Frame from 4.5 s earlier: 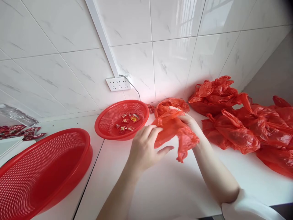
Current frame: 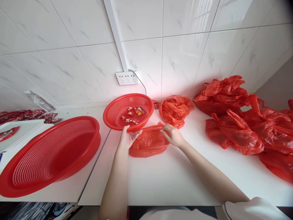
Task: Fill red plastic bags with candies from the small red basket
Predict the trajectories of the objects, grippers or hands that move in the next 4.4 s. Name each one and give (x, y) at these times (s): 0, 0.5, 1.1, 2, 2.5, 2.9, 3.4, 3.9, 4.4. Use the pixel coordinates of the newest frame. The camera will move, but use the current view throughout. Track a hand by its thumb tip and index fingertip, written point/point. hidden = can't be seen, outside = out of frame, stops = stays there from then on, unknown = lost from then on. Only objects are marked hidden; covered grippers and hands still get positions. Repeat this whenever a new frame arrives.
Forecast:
red plastic bag: (149, 142) (151, 135) stops
red mesh basket: (128, 112) (136, 106) (143, 104) (130, 104) (153, 108) (145, 107) (131, 104) (131, 106) (129, 106)
white and red wrapped candies: hidden hidden hidden (142, 125) (160, 126) (157, 134) (154, 139) (164, 131) (162, 132)
left hand: (130, 125)/(136, 127) (138, 131)/(138, 131) (144, 134)/(144, 128) (138, 132)/(139, 128) (148, 138)/(150, 134) (144, 135)/(147, 132) (136, 133)/(137, 129) stops
right hand: (162, 131)/(160, 132) (176, 123)/(175, 121) (146, 127)/(142, 120) (158, 137)/(156, 135) (156, 139)/(155, 129) (159, 135)/(156, 132) (157, 137)/(156, 135) (164, 130)/(166, 129) (161, 132)/(161, 134)

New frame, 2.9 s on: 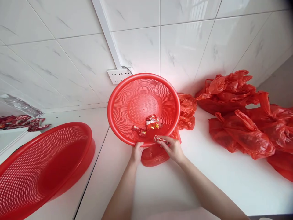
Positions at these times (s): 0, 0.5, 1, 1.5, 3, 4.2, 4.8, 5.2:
red mesh basket: (144, 110) (128, 108) (127, 109) (125, 109) (125, 109) (137, 107) (130, 107) (124, 107)
white and red wrapped candies: (158, 139) (155, 145) (166, 136) (164, 137) (155, 146) (152, 151) stops
dark red wrapped candy: (142, 133) (142, 133) (142, 133) (142, 133) (142, 133) (145, 139) (157, 138) (160, 137)
left hand: (144, 142)/(147, 137) (135, 140)/(136, 135) (135, 139)/(137, 135) (134, 138)/(135, 135) (135, 138)/(136, 135) (141, 141)/(143, 135) (138, 139)/(140, 133) (135, 139)/(137, 134)
right hand: (160, 141)/(157, 137) (158, 143)/(157, 140) (166, 136)/(167, 133) (163, 138)/(163, 140) (155, 152)/(152, 139) (148, 144)/(143, 137) (157, 138)/(155, 138) (161, 132)/(159, 130)

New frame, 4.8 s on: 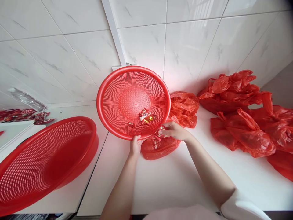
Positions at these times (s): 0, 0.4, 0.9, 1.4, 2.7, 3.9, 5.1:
red mesh basket: (134, 103) (128, 103) (153, 103) (147, 103) (147, 102) (143, 101) (124, 102)
red and yellow snack packet: (146, 117) (146, 117) (146, 117) (146, 117) (146, 117) (165, 117) (165, 139)
left hand: (141, 135)/(142, 129) (138, 134)/(140, 130) (150, 139)/(153, 131) (147, 137)/(148, 129) (149, 138)/(148, 128) (146, 138)/(148, 133) (139, 135)/(140, 129)
right hand: (159, 133)/(158, 134) (163, 129)/(161, 127) (158, 130)/(158, 117) (161, 135)/(154, 130) (158, 129)/(155, 124) (166, 116)/(164, 119) (169, 141)/(160, 136)

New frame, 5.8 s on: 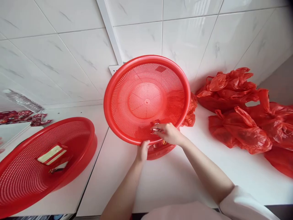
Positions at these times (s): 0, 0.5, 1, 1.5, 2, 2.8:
red mesh basket: (147, 100) (126, 99) (148, 99) (125, 100) (122, 100) (148, 77)
small red wrapped candy: (156, 122) (156, 122) (154, 134) (156, 133) (158, 134) hidden
left hand: (150, 139)/(151, 132) (141, 135)/(141, 129) (148, 139)/(150, 132) (138, 134)/(138, 128) (136, 135)/(137, 130) (130, 139)/(122, 127)
right hand: (156, 132)/(151, 132) (164, 120)/(161, 120) (154, 140)/(150, 132) (157, 135)/(151, 135) (160, 131)/(156, 134) (178, 117)/(177, 112)

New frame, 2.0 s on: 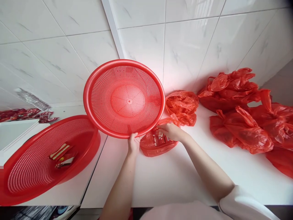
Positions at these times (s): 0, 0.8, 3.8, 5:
red mesh basket: (125, 99) (149, 76) (42, 163) (42, 163)
red mesh basket: (48, 158) (48, 158) (121, 112) (123, 111)
left hand: (138, 132)/(139, 128) (132, 136)/(124, 125) (128, 129)/(112, 126) unknown
right hand: (161, 129)/(157, 132) (179, 116)/(177, 110) (139, 131)/(136, 130) (153, 129)/(149, 121)

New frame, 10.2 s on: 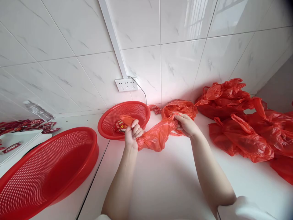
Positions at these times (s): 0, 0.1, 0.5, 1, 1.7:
red plastic bag: (156, 136) (157, 137) (162, 155) (157, 141) (152, 137)
left hand: (136, 121)/(134, 126) (140, 122)/(142, 123) (168, 142)/(168, 134) (153, 124)/(160, 132) (142, 120)/(148, 112)
right hand: (173, 114)/(174, 121) (176, 113)/(175, 119) (160, 135)/(150, 132) (172, 115)/(171, 118) (170, 125)/(165, 119)

